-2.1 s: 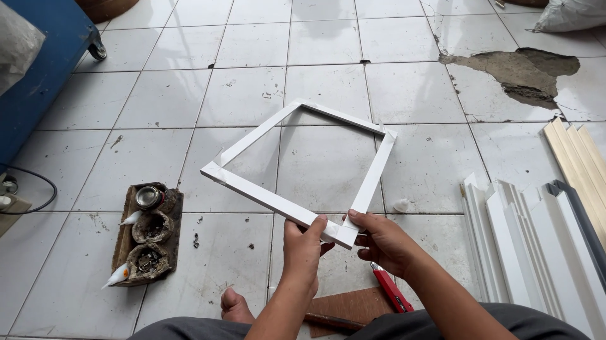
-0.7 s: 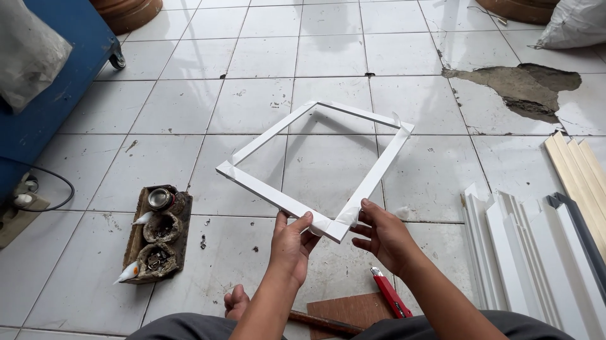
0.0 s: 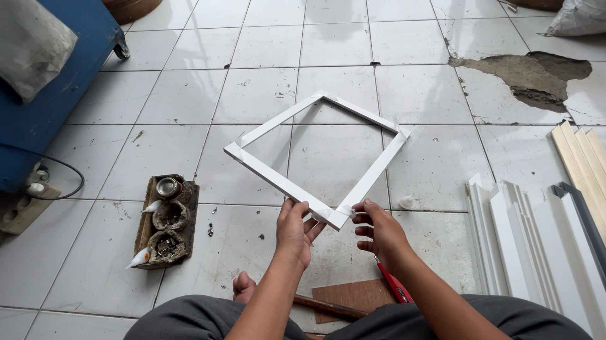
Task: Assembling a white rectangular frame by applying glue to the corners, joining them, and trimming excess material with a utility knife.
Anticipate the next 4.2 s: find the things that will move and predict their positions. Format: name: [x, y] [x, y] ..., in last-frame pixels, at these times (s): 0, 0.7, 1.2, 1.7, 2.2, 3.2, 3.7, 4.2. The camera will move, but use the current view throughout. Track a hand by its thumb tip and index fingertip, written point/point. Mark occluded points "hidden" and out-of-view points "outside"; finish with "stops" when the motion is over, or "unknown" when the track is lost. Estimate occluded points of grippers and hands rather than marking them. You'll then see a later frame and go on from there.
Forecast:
white rectangular frame: [320, 156] [318, 153] [319, 155] [321, 158] [326, 157] [324, 163] [319, 158] [352, 154]
left hand: [308, 201]/[299, 193] [309, 200]/[298, 188] [311, 202]/[300, 191] [310, 204]/[301, 197] [338, 217]/[333, 220] [348, 221]/[332, 224] [363, 223]/[345, 214] [315, 218]/[313, 210]
right hand: [366, 202]/[352, 210] [347, 216]/[351, 212] [364, 196]/[346, 213] [354, 205]/[339, 221] [352, 206]/[351, 218] [347, 215]/[347, 224] [347, 208]/[340, 214] [389, 173]/[391, 166]

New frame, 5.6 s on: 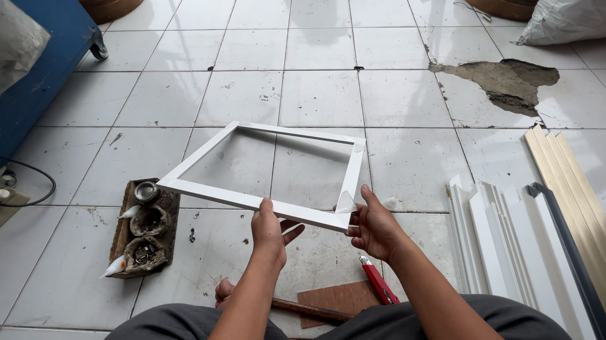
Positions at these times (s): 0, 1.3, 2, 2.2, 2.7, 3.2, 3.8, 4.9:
white rectangular frame: [279, 172] [307, 169] [323, 171] [325, 177] [313, 167] [299, 166] [291, 160] [286, 160]
left hand: [267, 199]/[272, 208] [278, 199]/[281, 207] [277, 196]/[286, 203] [260, 196]/[278, 201] [288, 203]/[306, 203] [260, 204]/[285, 203] [272, 187]/[285, 193] [302, 200]/[306, 204]
right hand: [361, 186]/[335, 211] [339, 223]/[333, 208] [321, 257]/[318, 217] [380, 181]/[365, 187] [360, 195]/[352, 195] [355, 190]/[360, 197] [358, 190]/[345, 202] [347, 201]/[355, 197]

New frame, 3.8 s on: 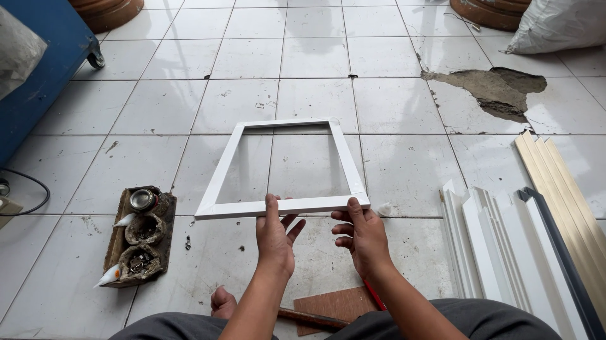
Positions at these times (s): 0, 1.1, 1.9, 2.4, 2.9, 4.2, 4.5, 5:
white rectangular frame: [286, 167] [282, 167] [276, 163] [286, 167] [280, 166] [264, 181] [273, 174] [314, 145]
small brown wooden board: [334, 308] [334, 308] [334, 308] [334, 308] [334, 308] [313, 261] [318, 247] [318, 247]
left hand: [267, 194]/[281, 200] [298, 206]/[301, 210] [289, 200]/[294, 204] [297, 209]/[301, 213] [291, 206]/[282, 210] [279, 222]/[267, 216] [287, 219]/[273, 214] [314, 213]/[297, 205]
right hand: [353, 196]/[340, 208] [342, 207]/[350, 203] [332, 232]/[329, 234] [316, 232]/[317, 224] [324, 253]/[316, 239] [340, 255]/[325, 249] [344, 237]/[330, 215] [337, 202]/[336, 190]

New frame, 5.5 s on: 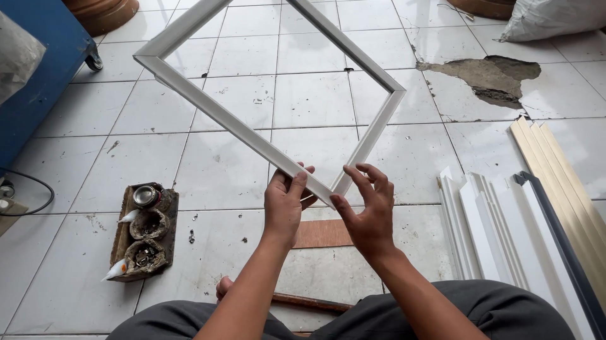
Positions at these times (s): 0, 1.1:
white rectangular frame: [275, 80] [306, 161]
left hand: [305, 172]/[302, 165] [305, 208]/[296, 211]
right hand: [333, 195]/[347, 168] [328, 224]/[335, 224]

